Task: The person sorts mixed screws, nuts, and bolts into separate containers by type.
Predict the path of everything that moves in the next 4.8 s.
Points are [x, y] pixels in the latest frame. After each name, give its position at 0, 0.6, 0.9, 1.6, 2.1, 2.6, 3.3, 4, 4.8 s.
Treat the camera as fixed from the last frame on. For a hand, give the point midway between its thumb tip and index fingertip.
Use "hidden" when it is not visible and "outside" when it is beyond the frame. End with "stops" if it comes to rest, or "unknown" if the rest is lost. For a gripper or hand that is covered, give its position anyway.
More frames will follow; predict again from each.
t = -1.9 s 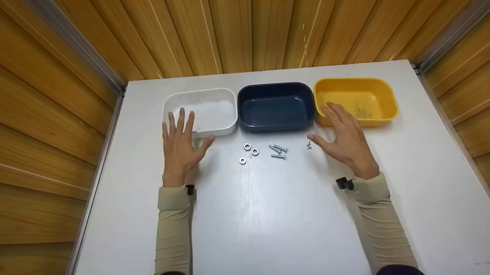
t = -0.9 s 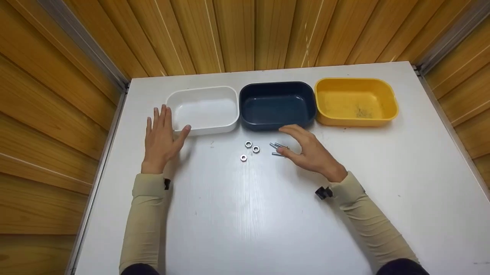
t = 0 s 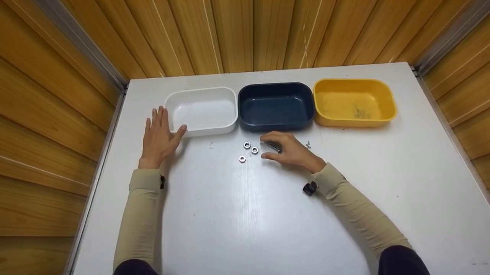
silver hex nut: [255, 150] [255, 150] [255, 150] [255, 150] [254, 150] [249, 146] [238, 133] [226, 118] [210, 107]
right hand: [265, 151] [260, 154] [258, 154] [256, 154] [256, 155] [252, 151] [241, 138] [229, 122] [213, 112]

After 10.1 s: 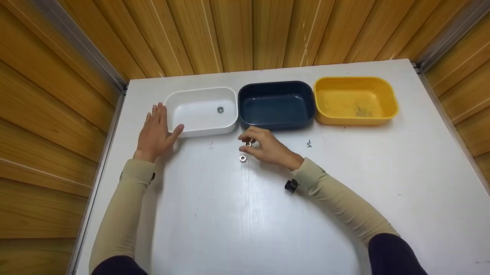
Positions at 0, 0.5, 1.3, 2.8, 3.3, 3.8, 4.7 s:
silver hex nut: [243, 159] [243, 159] [243, 159] [237, 154] [231, 147] [224, 140] [216, 129]
right hand: [243, 148] [245, 159] [245, 164] [240, 157] [235, 151] [226, 144] [219, 133]

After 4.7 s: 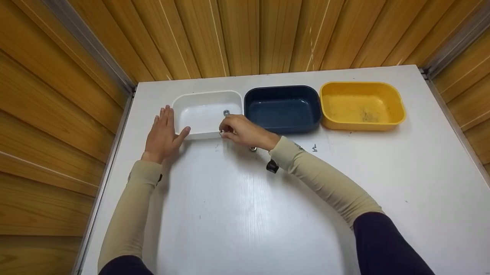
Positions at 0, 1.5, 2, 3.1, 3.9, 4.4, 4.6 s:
silver hex nut: [222, 132] [213, 113] hidden [218, 114] stops
right hand: [225, 136] [216, 116] [217, 112] [225, 109] [238, 115] [243, 123] [244, 125]

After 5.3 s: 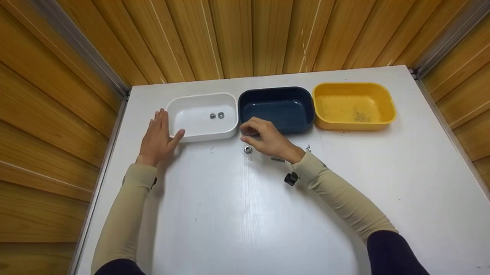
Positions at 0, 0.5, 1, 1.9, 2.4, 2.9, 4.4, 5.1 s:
silver hex nut: [248, 150] [248, 150] [248, 150] [248, 149] [247, 150] [247, 150] [237, 138] [225, 131]
right hand: [244, 137] [250, 142] [251, 151] [250, 155] [249, 155] [249, 155] [239, 142] [229, 135]

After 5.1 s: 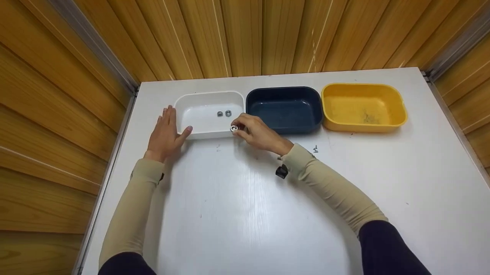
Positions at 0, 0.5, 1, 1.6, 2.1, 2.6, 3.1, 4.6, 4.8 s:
silver hex nut: [234, 128] [229, 121] [221, 115] [217, 109] [235, 124] stops
right hand: [236, 133] [230, 125] [223, 121] [218, 114] [219, 112] [223, 109] [233, 106] [272, 122] [276, 126]

